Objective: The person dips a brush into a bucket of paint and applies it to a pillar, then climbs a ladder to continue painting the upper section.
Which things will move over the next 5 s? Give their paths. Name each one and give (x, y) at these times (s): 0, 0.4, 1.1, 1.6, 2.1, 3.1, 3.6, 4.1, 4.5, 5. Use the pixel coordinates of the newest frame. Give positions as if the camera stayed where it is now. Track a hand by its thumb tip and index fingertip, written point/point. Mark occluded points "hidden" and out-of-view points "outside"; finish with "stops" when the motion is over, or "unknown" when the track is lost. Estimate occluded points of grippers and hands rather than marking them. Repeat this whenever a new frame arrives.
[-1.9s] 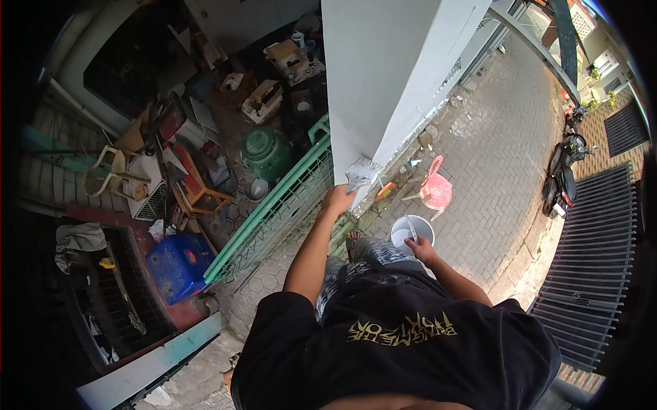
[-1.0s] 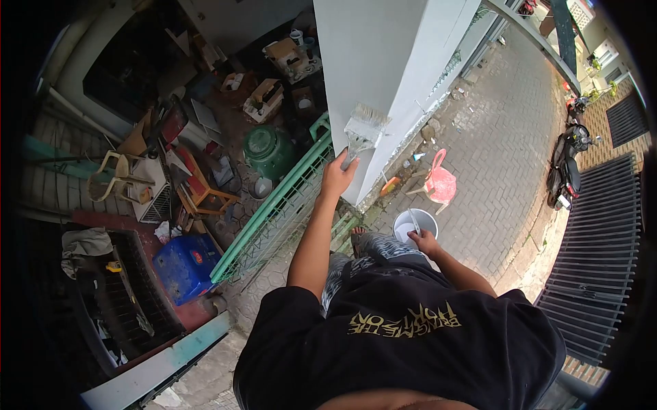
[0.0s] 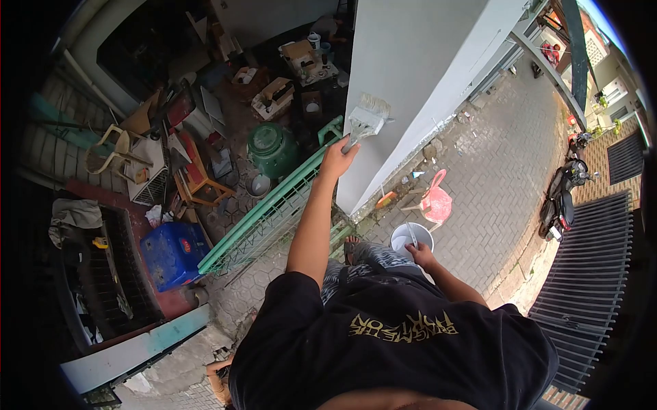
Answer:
wide paintbrush: (364, 122) (352, 162) (358, 110) (356, 187) (370, 121) outside (344, 97) hidden (373, 60) (360, 92)
small paint bucket: (412, 241) (413, 242) (411, 242) (410, 234) (403, 228) (407, 231) (407, 233) (408, 237) (409, 237) (412, 243)
left hand: (359, 146)/(351, 138) (344, 174)/(337, 172) (357, 142)/(351, 133) (351, 191)/(344, 196) (352, 143)/(353, 136) outside (326, 113)/(322, 103) unknown
right hand: (406, 246)/(408, 246) (407, 246)/(410, 248) (405, 245)/(406, 247) (409, 225)/(408, 230) (404, 221)/(403, 227) (404, 228)/(406, 234) (404, 229)/(406, 236) (403, 234)/(406, 240) (404, 235)/(406, 242) (405, 242)/(406, 246)

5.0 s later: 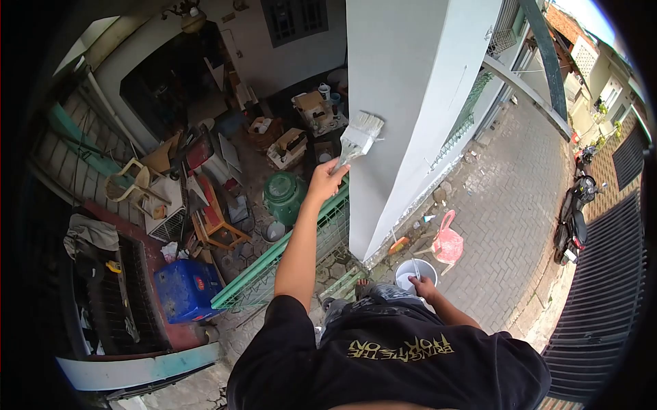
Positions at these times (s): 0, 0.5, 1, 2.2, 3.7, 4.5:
wide paintbrush: (356, 140) (373, 60) (371, 50) outside (378, 243) (388, 239)
small paint bucket: (416, 278) (414, 277) (411, 272) (412, 272) (394, 252) (375, 254)
left hand: (349, 166)/(347, 161) (367, 94)/(361, 89) (359, 92)/(352, 80) outside (373, 268)/(375, 263) (370, 269)/(365, 248)
right hand: (409, 277)/(411, 282) (409, 276)/(412, 278) (410, 267)/(412, 271) (411, 269)/(415, 275) (397, 247)/(396, 259) (370, 259)/(367, 256)

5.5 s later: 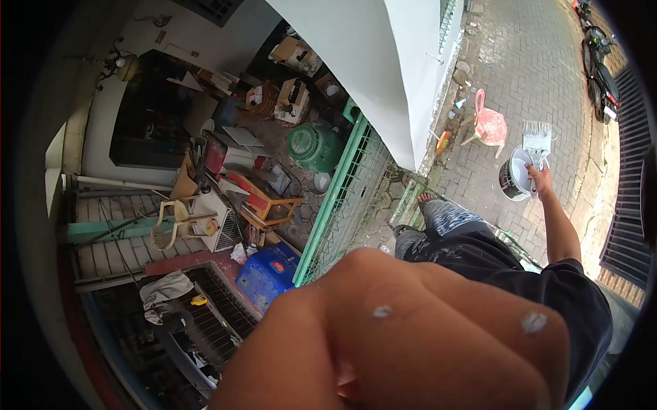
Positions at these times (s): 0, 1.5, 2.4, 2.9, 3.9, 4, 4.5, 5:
wide paintbrush: (536, 143) (541, 184) (541, 184) (541, 190) (523, 215) (522, 214) (520, 213) (533, 211)
small paint bucket: (519, 175) (522, 193) (522, 201) (531, 205) (524, 199) (524, 199) (530, 198) (521, 203)
left hand: (343, 409)/(312, 386) (385, 218)/(384, 219) (396, 230)/(397, 227) (396, 230)/(396, 228) (417, 201)/(415, 202) (421, 198)/(419, 200) (433, 186)/(430, 187) (431, 185)/(426, 187)
right hand: (526, 166)/(529, 166) (535, 205)/(537, 203) (540, 206)/(541, 202) (543, 208)/(550, 200) (533, 226)/(537, 219) stops

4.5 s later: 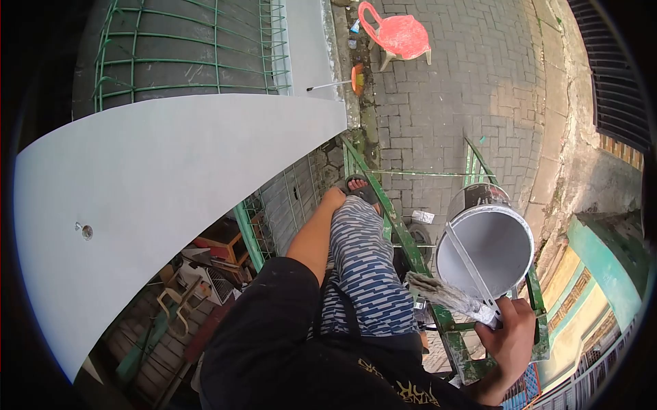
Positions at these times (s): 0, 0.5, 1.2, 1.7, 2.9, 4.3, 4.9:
wide paintbrush: (455, 299) (488, 282) (521, 276) (492, 334) (442, 330) (391, 321) (433, 276)
small paint bucket: (483, 246) (462, 266) (460, 286) (443, 331) (403, 336) (406, 340) (412, 329)
left hand: (340, 194)/(339, 195) (345, 180)/(342, 182) (330, 229)/(329, 232) (402, 331)/(411, 318) (458, 340)/(468, 318) (355, 329)/(366, 312) (405, 274)/(411, 265)
right hand: (482, 327)/(497, 308) (485, 324)/(498, 302) (499, 308)/(510, 299) (474, 344)/(490, 335) (427, 353)/(442, 333) (422, 361)/(424, 319) (446, 346)/(439, 310)

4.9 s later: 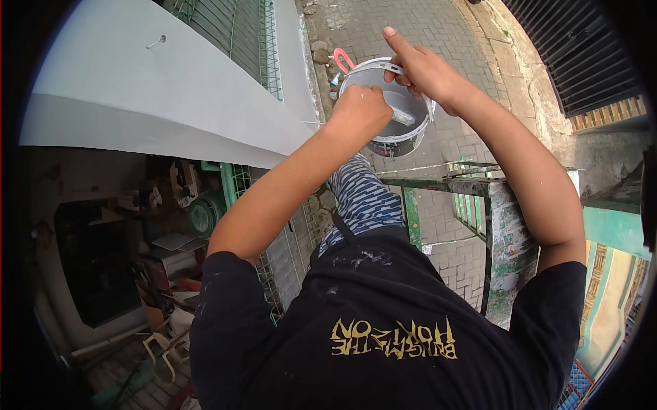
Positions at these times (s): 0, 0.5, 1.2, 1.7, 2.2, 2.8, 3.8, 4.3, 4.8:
wide paintbrush: (400, 115) (397, 108) (396, 122) (400, 136) (398, 127) (397, 115) (386, 114) (386, 114) (378, 111)
small paint bucket: (386, 110) (398, 120) (399, 112) (406, 119) (410, 115) (404, 111) (407, 106) (415, 105) (400, 109)
left hand: (373, 113)/(377, 109) (367, 105)/(372, 99) (370, 115)/(371, 111) (380, 119)/(382, 116) (373, 118)/(375, 115) (369, 143)/(371, 118) (363, 146)/(359, 125) (364, 147)/(358, 125) (357, 138)/(353, 121)
right hand: (385, 33)/(398, 83) (386, 30)/(394, 84) (376, 42)/(395, 85) (371, 47)/(393, 90) (371, 47)/(394, 91) (377, 42)/(391, 73) (388, 37)/(402, 71) (391, 35)/(404, 71) (392, 39)/(407, 74)

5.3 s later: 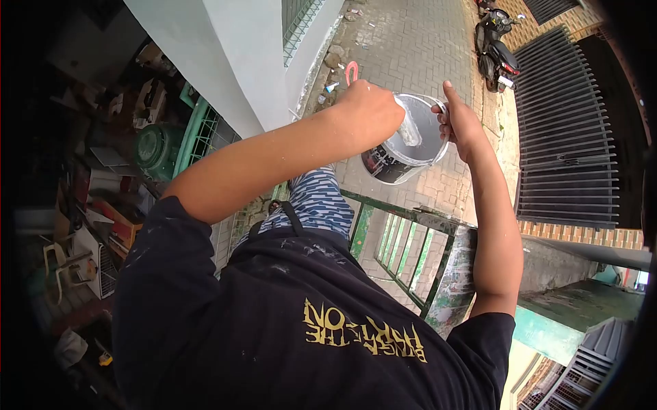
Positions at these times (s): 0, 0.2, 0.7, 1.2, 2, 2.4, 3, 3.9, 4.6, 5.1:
wide paintbrush: (407, 125) (396, 139) (400, 140) (398, 135) (402, 138) (399, 138) (404, 137) (405, 135) (400, 137) (394, 133)
small paint bucket: (404, 139) (406, 138) (411, 137) (413, 137) (415, 139) (418, 139) (418, 141) (418, 141) (417, 140) (407, 134)
left hand: (371, 121)/(370, 119) (375, 119)/(374, 114) (374, 126)/(373, 120) (372, 143)/(374, 128) (375, 156)/(378, 137) (373, 153)/(377, 134) (377, 151)/(381, 132) (380, 145)/(382, 129) (379, 144)/(381, 129) (371, 148)/(371, 132)

